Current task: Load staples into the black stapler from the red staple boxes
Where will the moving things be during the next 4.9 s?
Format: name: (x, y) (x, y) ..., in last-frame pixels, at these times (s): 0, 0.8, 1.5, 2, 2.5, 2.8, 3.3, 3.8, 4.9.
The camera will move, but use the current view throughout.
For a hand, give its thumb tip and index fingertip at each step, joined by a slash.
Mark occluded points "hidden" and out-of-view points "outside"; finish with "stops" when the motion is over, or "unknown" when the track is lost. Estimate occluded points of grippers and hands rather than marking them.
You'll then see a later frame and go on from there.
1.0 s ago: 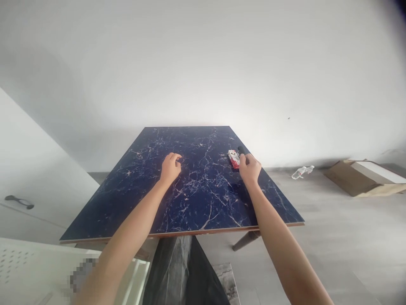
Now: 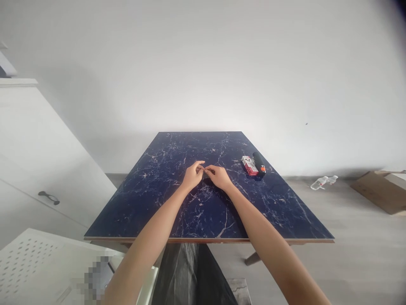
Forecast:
black stapler with orange button: (259, 164) (259, 164) (259, 164) (259, 164) (257, 159) (250, 158) (227, 162) (207, 164) (166, 162)
red and white staple box: (252, 168) (252, 168) (252, 168) (252, 168) (249, 166) (243, 165) (221, 170) (201, 174) hidden
red and white staple box: (252, 173) (252, 173) (252, 173) (252, 173) (248, 171) (243, 169) (222, 175) (201, 179) hidden
small white printed box: (246, 160) (246, 160) (246, 160) (246, 160) (246, 160) (240, 159) (218, 163) (198, 164) hidden
left hand: (202, 170)/(206, 162) (202, 172)/(207, 164) (205, 171)/(208, 164) (206, 172)/(208, 166) (193, 166)/(196, 164) (198, 169)/(201, 167) (170, 162)/(173, 158) (166, 163)/(168, 161) (159, 160)/(160, 163)
right hand: (208, 170)/(204, 170) (210, 168)/(205, 170) (209, 169)/(204, 167) (227, 160)/(222, 157) (256, 162)/(261, 158) (250, 161)/(254, 156) (227, 165)/(229, 158) (207, 168)/(208, 163) (177, 176)/(173, 174)

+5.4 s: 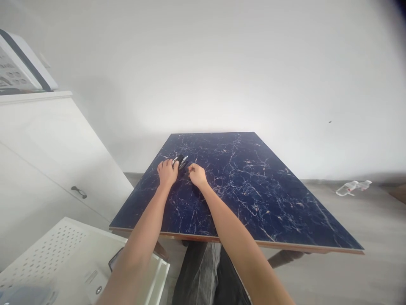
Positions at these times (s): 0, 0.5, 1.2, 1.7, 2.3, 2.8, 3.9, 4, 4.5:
black stapler with orange button: (180, 161) (192, 166) (192, 162) (184, 163) (179, 162) stops
left hand: (177, 163)/(174, 160) (182, 168)/(192, 163) (187, 166)/(188, 159) (185, 166)/(184, 159) (179, 166)/(177, 161) (181, 166)/(178, 163) (170, 167)/(167, 164) (170, 168)/(167, 165) (179, 163)/(179, 164)
right hand: (193, 174)/(189, 171) (207, 159)/(200, 159) (204, 163)/(204, 155) (195, 168)/(191, 161) (191, 174)/(186, 168) (192, 175)/(184, 167) (192, 176)/(185, 165) (192, 174)/(187, 164) (199, 167)/(196, 162)

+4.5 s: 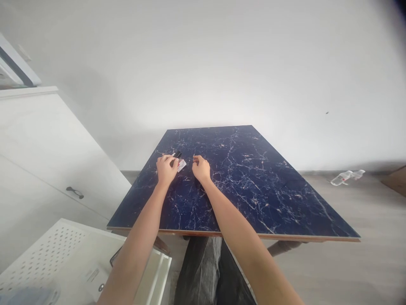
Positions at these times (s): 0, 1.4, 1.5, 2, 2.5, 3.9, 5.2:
left hand: (176, 160)/(176, 161) (184, 166)/(181, 167) (182, 165)/(180, 166) (167, 161)/(167, 157) (167, 161)/(170, 161) (166, 160)/(167, 167) (167, 162)/(167, 163)
right hand: (197, 163)/(193, 158) (193, 166)/(189, 161) (195, 164)/(192, 159) (190, 171)/(186, 166) (189, 171)/(186, 161) (185, 173)/(182, 170) (180, 178)/(175, 174)

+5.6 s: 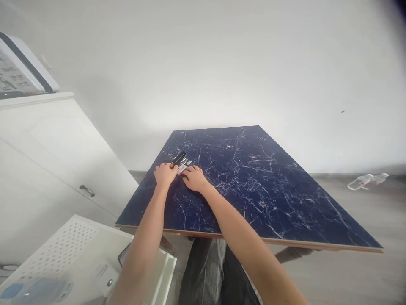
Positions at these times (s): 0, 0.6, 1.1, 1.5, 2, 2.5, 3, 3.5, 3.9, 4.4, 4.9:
black stapler with orange button: (178, 158) (178, 158) (178, 158) (178, 158) (178, 158) (180, 156) (206, 171) stops
red and white staple box: (181, 169) (182, 170) (182, 166) (180, 169) (180, 169) (180, 169) (198, 185) stops
strip of silver staples: (188, 163) (188, 163) (188, 163) (188, 163) (188, 163) (188, 163) (209, 180) (212, 184) stops
left hand: (175, 166)/(173, 168) (177, 167)/(176, 162) (184, 170)/(173, 156) (201, 167)/(200, 158) (223, 181)/(226, 177) (177, 156)/(175, 154) (206, 174)/(209, 165) (198, 165)/(202, 164) (196, 165)/(201, 166) (197, 166)/(201, 167) (200, 168)/(203, 171)
right hand: (185, 178)/(181, 174) (188, 172)/(186, 172) (194, 171)/(192, 169) (221, 169)/(223, 154) (224, 177)/(219, 173) (223, 176)/(219, 173) (226, 174)/(221, 168) (221, 177)/(219, 173) (223, 173)/(221, 169) (231, 172)/(230, 171) (214, 185)/(212, 186)

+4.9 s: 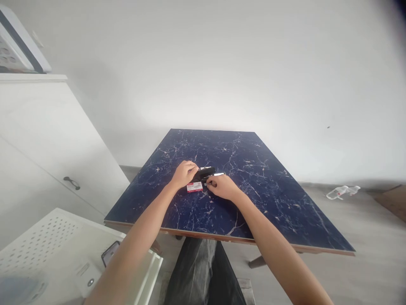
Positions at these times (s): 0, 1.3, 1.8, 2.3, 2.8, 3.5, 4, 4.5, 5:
red and white staple box: (195, 187) (195, 187) (195, 187) (195, 187) (195, 187) (195, 187) (197, 186) (195, 190) (230, 171)
strip of silver staples: (207, 184) (235, 160) (219, 176) hidden hidden hidden hidden hidden hidden
left hand: (197, 167)/(199, 171) (201, 177)/(204, 169) (202, 178)/(205, 169) (202, 178)/(205, 169) (202, 178)/(205, 169) (165, 153)/(169, 152) (197, 191)/(194, 184) (197, 190)/(192, 185) (212, 175)/(211, 166)
right hand: (209, 185)/(207, 187) (235, 159)/(237, 163) (221, 178)/(223, 178) (221, 179)/(219, 177) (220, 176)/(218, 177) (222, 172)/(221, 172) (220, 179)/(217, 176) (223, 182)/(218, 174) (228, 173)/(226, 167)

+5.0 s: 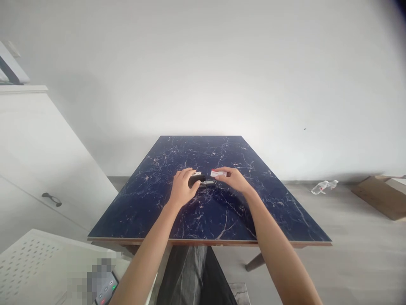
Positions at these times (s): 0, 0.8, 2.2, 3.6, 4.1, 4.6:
red and white staple box: (218, 175) (211, 177) (212, 172) (193, 193) (194, 194) (193, 190)
red and white staple box: (181, 179) (181, 179) (181, 179) (188, 194) hidden hidden
left hand: (200, 180)/(200, 171) (189, 182)/(193, 176) (197, 189)/(196, 179) (184, 189)/(188, 176) (197, 198)/(197, 189) (195, 200)/(193, 177)
right hand: (216, 176)/(214, 171) (214, 171)/(215, 172) (210, 177)/(212, 172) (198, 180)/(199, 177) (202, 176)/(202, 180) (201, 178)/(204, 183)

